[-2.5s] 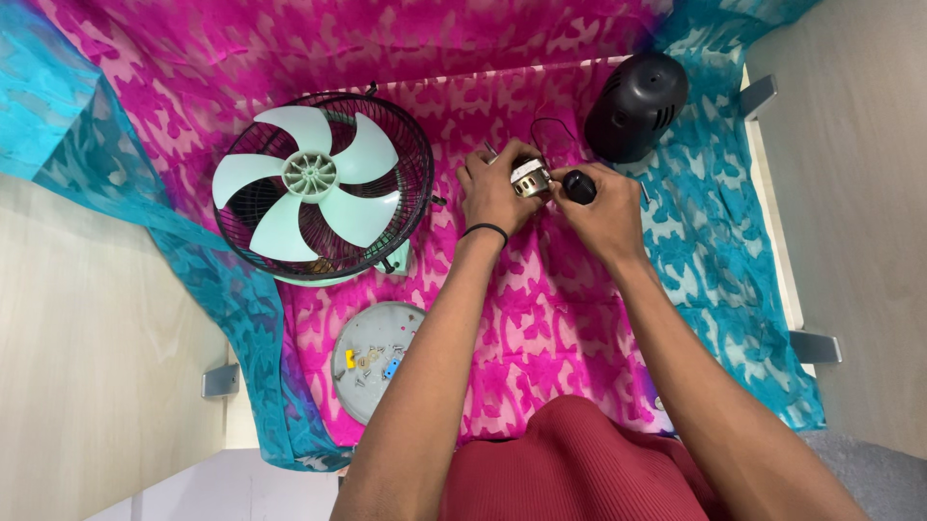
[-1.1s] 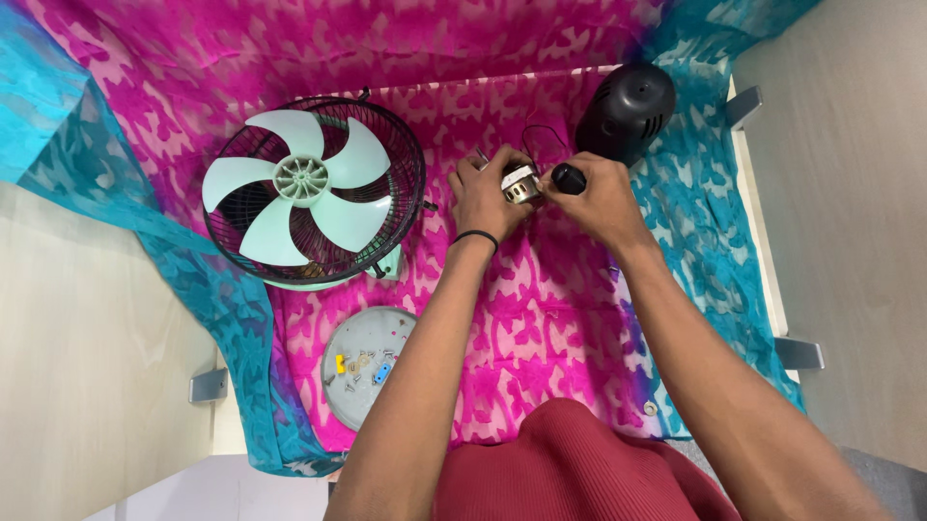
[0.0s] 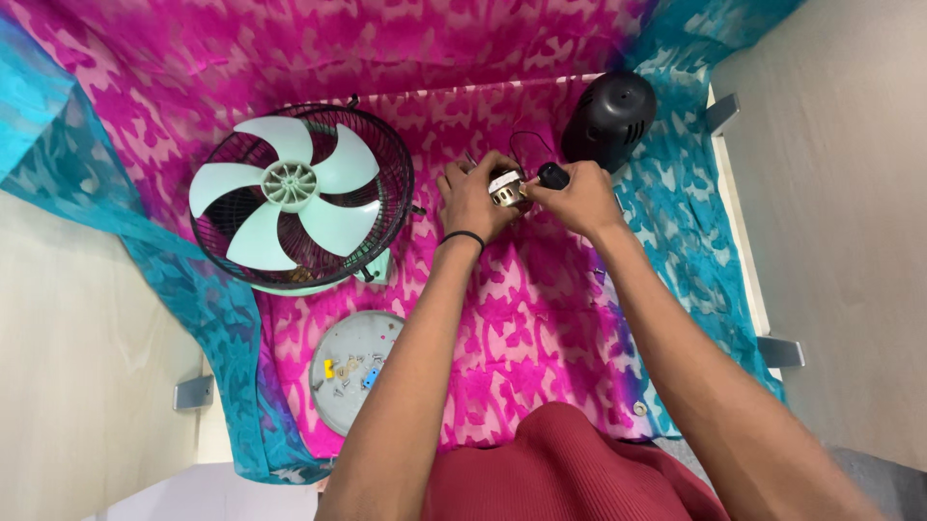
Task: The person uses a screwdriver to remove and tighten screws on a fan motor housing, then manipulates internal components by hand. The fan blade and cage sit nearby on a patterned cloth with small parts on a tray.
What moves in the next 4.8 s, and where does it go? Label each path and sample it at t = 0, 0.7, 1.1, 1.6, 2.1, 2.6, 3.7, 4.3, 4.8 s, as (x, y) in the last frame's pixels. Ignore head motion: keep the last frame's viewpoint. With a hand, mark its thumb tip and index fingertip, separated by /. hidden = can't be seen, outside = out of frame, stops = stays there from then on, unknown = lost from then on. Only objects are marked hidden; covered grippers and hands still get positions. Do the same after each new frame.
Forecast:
black-handled screwdriver: (552, 178) (553, 194) (551, 193) (552, 184) (590, 180) (566, 199) (572, 256) stops
right hand: (528, 188)/(543, 190) (531, 196)/(532, 187) (530, 193)/(530, 186) (528, 183)/(529, 175) (569, 185)/(578, 194) (536, 195)/(549, 183) (522, 188)/(523, 180) (528, 194)/(530, 185) (535, 196)/(534, 175)

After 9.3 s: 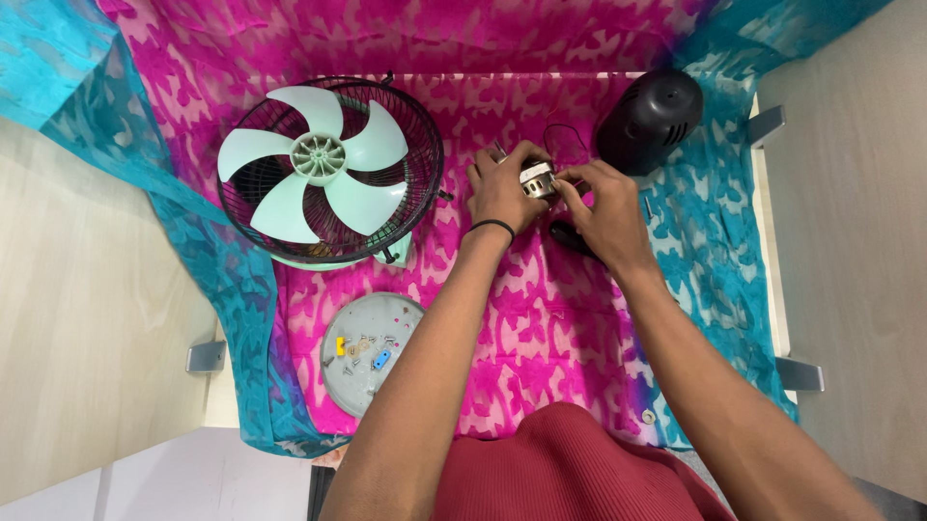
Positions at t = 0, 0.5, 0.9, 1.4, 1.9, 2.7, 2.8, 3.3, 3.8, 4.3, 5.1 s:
left hand: (555, 198)/(539, 157) (550, 202)/(540, 155) (548, 206)/(540, 156) (551, 201)/(539, 154) (553, 199)/(538, 155) (552, 197)/(537, 155) (553, 198)/(536, 156) (552, 200)/(537, 156) (548, 204)/(538, 158) (546, 205)/(535, 162) (548, 218)/(558, 169)
right hand: (557, 183)/(559, 173) (561, 176)/(557, 179) (549, 171)/(565, 189) (559, 178)/(561, 182) (556, 179)/(560, 170) (558, 180)/(556, 171) (557, 180)/(556, 171) (556, 177)/(556, 173) (557, 181)/(568, 195) (553, 184)/(556, 178) (578, 185)/(563, 188)

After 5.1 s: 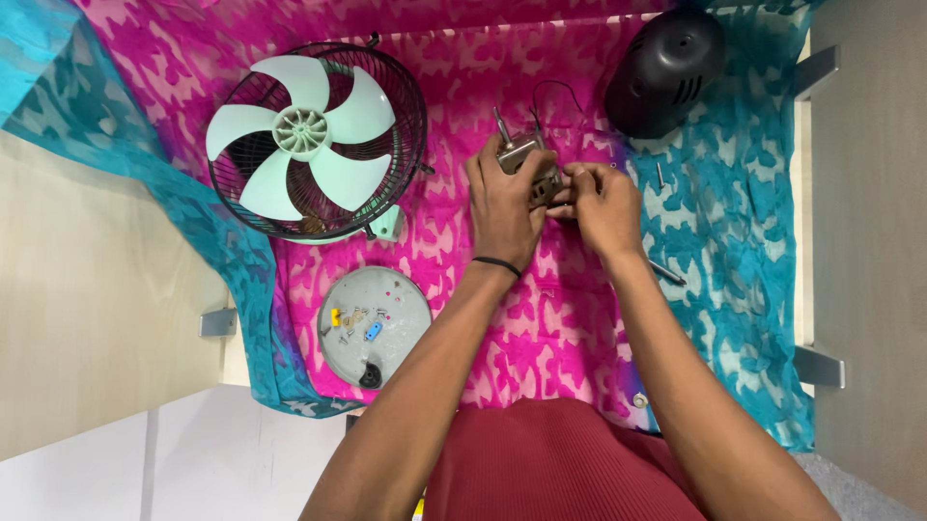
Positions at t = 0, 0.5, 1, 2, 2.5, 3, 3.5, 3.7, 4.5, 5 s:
metal fan motor: (530, 168) (534, 164) (519, 144) (529, 155) (526, 165) (522, 164) (533, 158) stops
left hand: (542, 205)/(548, 153) (540, 195)/(559, 166) (536, 180)/(548, 143) (534, 190)/(548, 146) (538, 186)/(534, 139) (540, 191)/(528, 137) (542, 177)/(543, 120) (543, 171)/(546, 115) (543, 172)/(549, 112) (537, 167)/(554, 113)
right hand: (577, 167)/(563, 170) (576, 174)/(553, 184) (551, 174)/(547, 163) (554, 180)/(552, 170) (572, 173)/(570, 169) (563, 167)/(559, 155) (562, 153)/(559, 139) (561, 145)/(559, 129) (554, 141)/(548, 130) (549, 135)/(549, 121)

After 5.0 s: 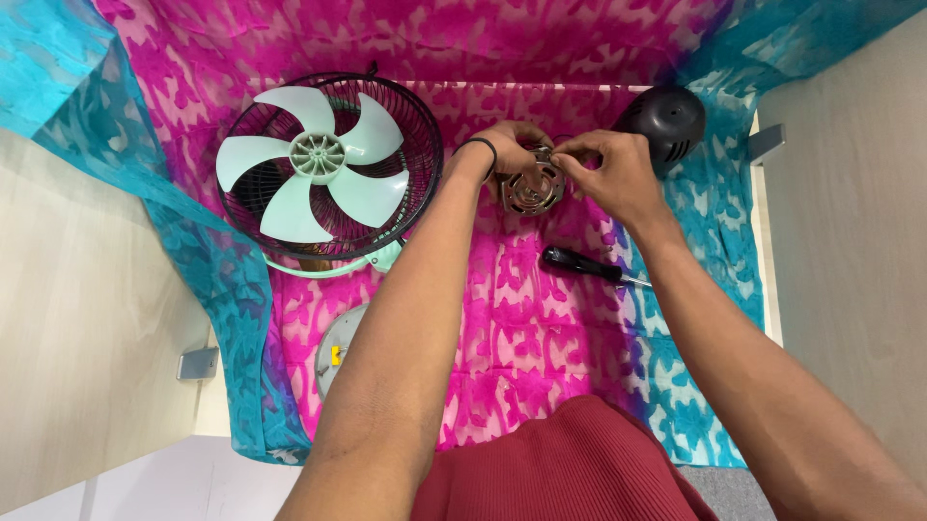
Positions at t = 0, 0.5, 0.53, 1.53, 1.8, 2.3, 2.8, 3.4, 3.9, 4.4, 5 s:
left hand: (536, 190)/(550, 147) (536, 189)/(552, 150) (536, 188)/(552, 150) (537, 190)/(553, 149) (540, 190)/(553, 149) (538, 189)/(550, 147) (539, 190)/(552, 146) (543, 189)/(546, 145) (543, 189)/(545, 145) (544, 190)/(540, 148) (554, 215)/(543, 166)
right hand: (557, 155)/(556, 144) (567, 155)/(564, 143) (568, 155)/(564, 143) (579, 178)/(569, 143) (570, 163)/(569, 155) (561, 153)/(566, 150) (560, 151)/(562, 147) (559, 151)/(566, 145) (562, 151)/(565, 147) (563, 157)/(566, 150) (578, 209)/(580, 212)

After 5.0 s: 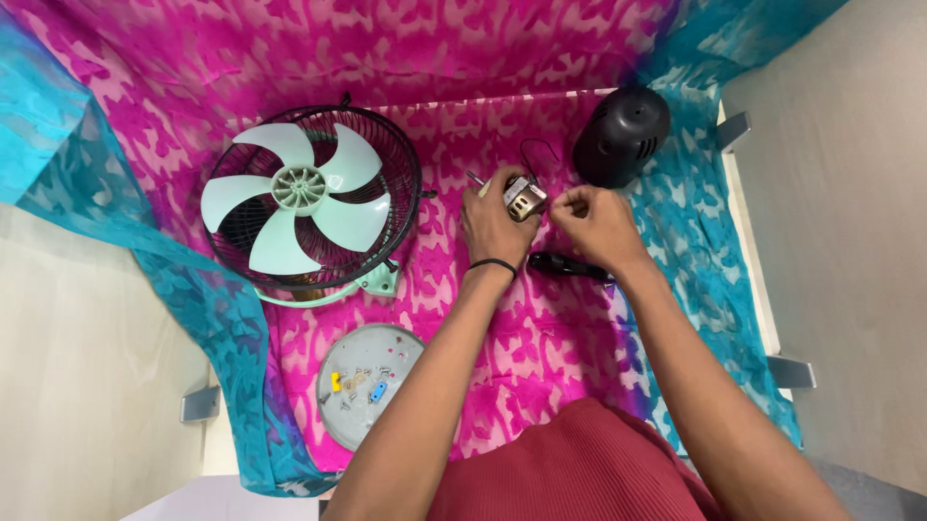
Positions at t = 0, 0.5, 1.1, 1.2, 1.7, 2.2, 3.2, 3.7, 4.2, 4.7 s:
metal fan motor: (520, 197) (532, 198) (540, 204) stops
black-handled screwdriver: (588, 271) (588, 271) (588, 271) (588, 271) (588, 271) (588, 271) (588, 271) (588, 271) (600, 273) (628, 250)
left hand: (534, 217)/(517, 171) (546, 227)/(535, 176) (557, 218)/(544, 179) (561, 217)/(544, 178) (557, 213)/(540, 176) (552, 212)/(540, 176) (555, 211)/(538, 175) (556, 210)/(539, 182) (556, 220)/(547, 186) (553, 220)/(551, 191)
right hand: (557, 210)/(560, 212) (564, 199)/(564, 192) (566, 200)/(569, 195) (567, 201)/(569, 194) (564, 203)/(565, 194) (571, 208)/(566, 191) (566, 208)/(562, 190) (566, 213)/(560, 195) (577, 272)/(580, 257) (602, 261)/(604, 230)

